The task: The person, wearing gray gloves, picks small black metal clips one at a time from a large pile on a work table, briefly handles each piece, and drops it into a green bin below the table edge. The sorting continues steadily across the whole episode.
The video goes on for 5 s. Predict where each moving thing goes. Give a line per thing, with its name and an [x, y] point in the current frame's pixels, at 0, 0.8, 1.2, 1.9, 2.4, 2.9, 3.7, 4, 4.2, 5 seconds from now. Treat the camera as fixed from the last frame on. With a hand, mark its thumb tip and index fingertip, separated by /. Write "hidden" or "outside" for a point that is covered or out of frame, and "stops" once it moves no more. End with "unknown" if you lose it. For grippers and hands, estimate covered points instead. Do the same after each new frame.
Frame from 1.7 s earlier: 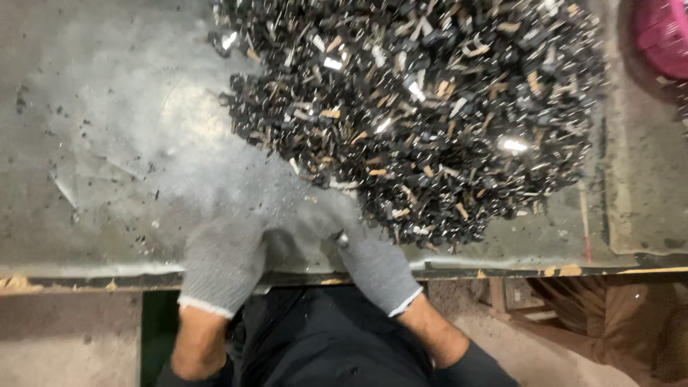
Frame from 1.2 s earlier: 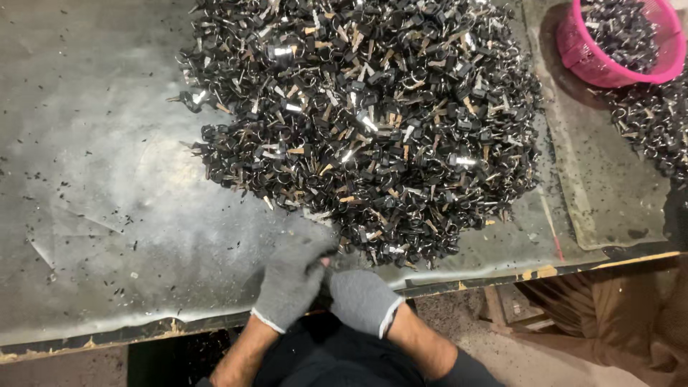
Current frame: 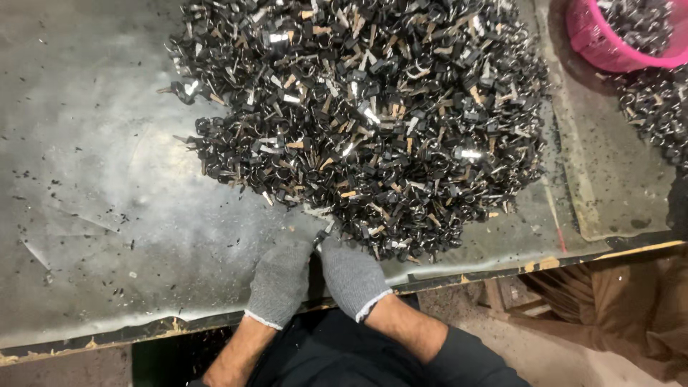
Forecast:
small metal trimming blade: [319, 246] [328, 257] [321, 250] [319, 262] [318, 278] [322, 250] [325, 252] [321, 251] [318, 248] [319, 245]
black-headed keys on a ring: [321, 236] [320, 251] [314, 241] [309, 238] hidden hidden hidden hidden hidden hidden
black-headed keys on a ring: hidden hidden hidden hidden [307, 252] [312, 239] [312, 242] [308, 235] [315, 243] [311, 237]
left hand: [304, 259]/[309, 245] [306, 265]/[301, 259] [308, 266]/[301, 267] [302, 266]/[300, 263] [299, 251]/[309, 227] [303, 257]/[299, 244] [306, 254]/[302, 243] [301, 260]/[303, 243] [308, 261]/[305, 249] [297, 263]/[300, 245]
right hand: [334, 259]/[336, 247] [343, 271]/[342, 247] [321, 269]/[324, 244] [326, 267]/[327, 238] [322, 291]/[330, 275] [323, 266]/[334, 255] [329, 265]/[330, 253] [327, 257]/[336, 253] [325, 259]/[330, 239] [318, 267]/[327, 244]

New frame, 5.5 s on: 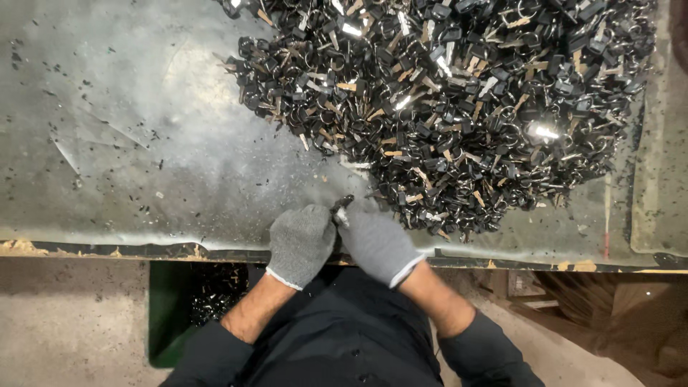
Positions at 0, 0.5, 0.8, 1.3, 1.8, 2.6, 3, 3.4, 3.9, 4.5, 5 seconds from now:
small metal trimming blade: [342, 215] [352, 214] [358, 214] [353, 222] [355, 209] [358, 213] [342, 217] [348, 224] [350, 216] [352, 206] [349, 201]
black-headed keys on a ring: hidden [357, 200] [335, 196] [348, 205] [348, 201] [351, 202] hidden hidden hidden hidden hidden
black-headed keys on a ring: hidden hidden hidden hidden hidden hidden [309, 140] [325, 200] [362, 210] [351, 187] [356, 185]
left hand: [330, 221]/[324, 222] [350, 202]/[351, 192] [333, 214]/[334, 201] [336, 225]/[331, 212] [337, 220]/[330, 217] [332, 220]/[326, 210] [319, 174]/[320, 138] [326, 216]/[321, 177] [351, 215]/[352, 201] [338, 213]/[338, 195] [340, 203]/[357, 174]
right hand: [345, 225]/[357, 216] [349, 237]/[358, 225] [356, 225]/[370, 217] [372, 234]/[366, 203] [358, 217]/[369, 212] [352, 228]/[363, 210] [342, 230]/[348, 185] [345, 239]/[356, 192] [352, 244]/[357, 223] [362, 217]/[365, 205] [361, 220]/[365, 191]

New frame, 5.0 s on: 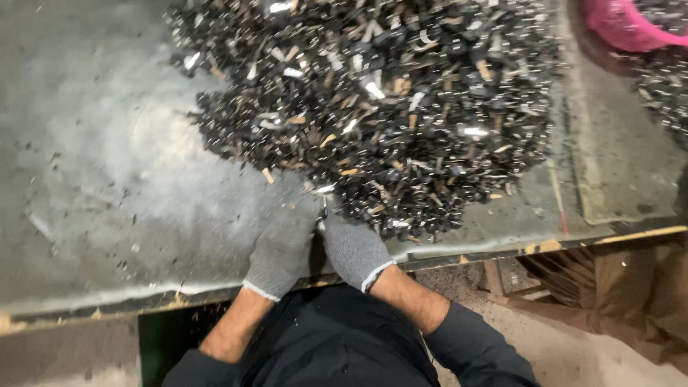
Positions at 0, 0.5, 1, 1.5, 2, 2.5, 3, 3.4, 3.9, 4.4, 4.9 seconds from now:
small metal trimming blade: [321, 226] [318, 235] [329, 237] [324, 234] [330, 227] [325, 242] [326, 226] [320, 228] [326, 229] [314, 233] [314, 233]
black-headed keys on a ring: [324, 210] [321, 210] [324, 229] [319, 227] [314, 232] hidden hidden hidden hidden hidden hidden
left hand: [309, 228]/[319, 198] [304, 241]/[313, 220] [306, 246]/[307, 235] [310, 248]/[304, 249] [315, 250]/[309, 245] [312, 229]/[312, 210] [309, 239]/[311, 219] [305, 237]/[306, 231] [304, 237]/[310, 227] [296, 237]/[309, 218] [299, 238]/[313, 218]
right hand: [335, 242]/[335, 214] [332, 248]/[334, 231] [343, 250]/[342, 235] [333, 247]/[342, 238] [330, 246]/[339, 233] [330, 257]/[338, 222] [335, 251]/[340, 238] [333, 242]/[332, 230] [330, 241]/[332, 226] [332, 245]/[333, 230] [332, 246]/[335, 232]

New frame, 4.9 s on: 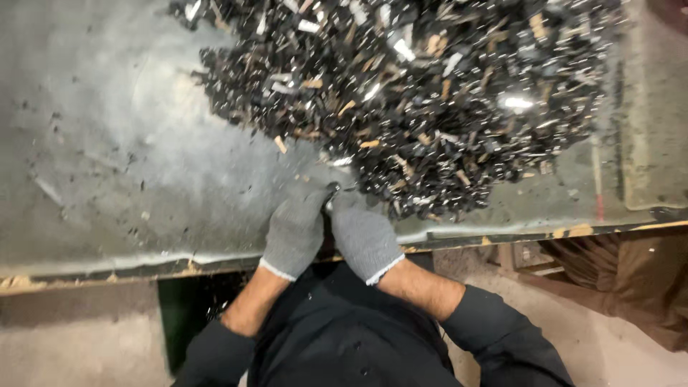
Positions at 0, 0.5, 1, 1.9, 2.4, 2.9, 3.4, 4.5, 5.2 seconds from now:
small metal trimming blade: [329, 204] [337, 203] [334, 212] [335, 208] [341, 209] [333, 214] [350, 215] [335, 199] [351, 201]
black-headed keys on a ring: [333, 189] [332, 190] [334, 197] [333, 198] [331, 196] [326, 205] [301, 236] hidden hidden
left hand: [314, 209]/[329, 189] [315, 210]/[319, 202] [321, 219]/[319, 224] [316, 218]/[318, 209] [316, 209]/[317, 207] [320, 222]/[314, 220] [289, 246]/[281, 243] [320, 210]/[317, 199] [320, 208]/[315, 184]
right hand: [348, 219]/[351, 204] [339, 217]/[352, 205] [346, 221]/[354, 198] [348, 220]/[355, 203] [343, 222]/[351, 201] [339, 219]/[347, 201] [350, 229]/[363, 212] [341, 210]/[351, 202] [348, 210]/[353, 186]

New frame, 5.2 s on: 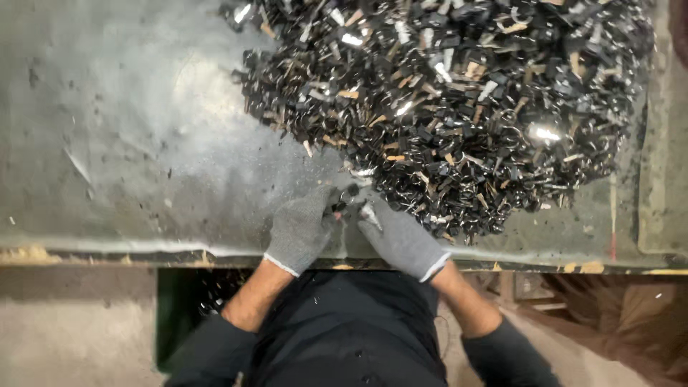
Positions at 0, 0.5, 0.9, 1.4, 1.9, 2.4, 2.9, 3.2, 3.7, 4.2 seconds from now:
small metal trimming blade: [368, 213] [362, 201] [353, 212] [351, 225] [357, 222] [356, 218] [358, 215] [353, 226] [363, 217] [350, 225]
left hand: [337, 216]/[335, 192] [334, 215]/[337, 203] [336, 220]/[339, 207] [332, 219]/[341, 193] [334, 224]/[331, 220] [338, 229]/[331, 230] [331, 224]/[321, 219] [351, 204]/[336, 195] [337, 220]/[338, 210] [334, 219]/[339, 206]
right hand: [365, 221]/[371, 198] [358, 219]/[363, 193] [358, 220]/[370, 218] [364, 231]/[367, 222] [358, 231]/[367, 213] [356, 229]/[364, 222] [360, 231]/[370, 218] [355, 238]/[361, 206] [359, 229]/[369, 216] [365, 234]/[363, 213]

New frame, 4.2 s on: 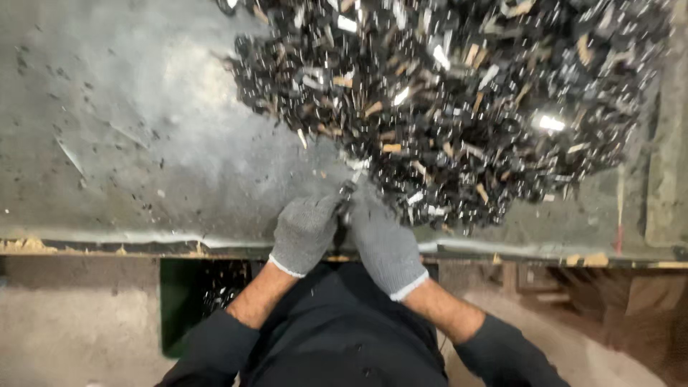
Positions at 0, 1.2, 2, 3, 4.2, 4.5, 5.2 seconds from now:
small metal trimming blade: [348, 216] [354, 209] [354, 214] [357, 208] [352, 208] [366, 212] [364, 198]
black-headed keys on a ring: [346, 191] [337, 206] hidden hidden hidden hidden hidden
left hand: [332, 210]/[337, 197] [320, 221]/[313, 212] [346, 207]/[352, 191] [331, 209]/[339, 192] [339, 210]/[341, 195] [339, 206]/[340, 185] [337, 216]/[339, 201]
right hand: [363, 225]/[361, 204] [353, 224]/[366, 212] [359, 237]/[365, 216] [354, 223]/[366, 208] [365, 224]/[371, 211] [364, 224]/[374, 197] [360, 217]/[371, 218]

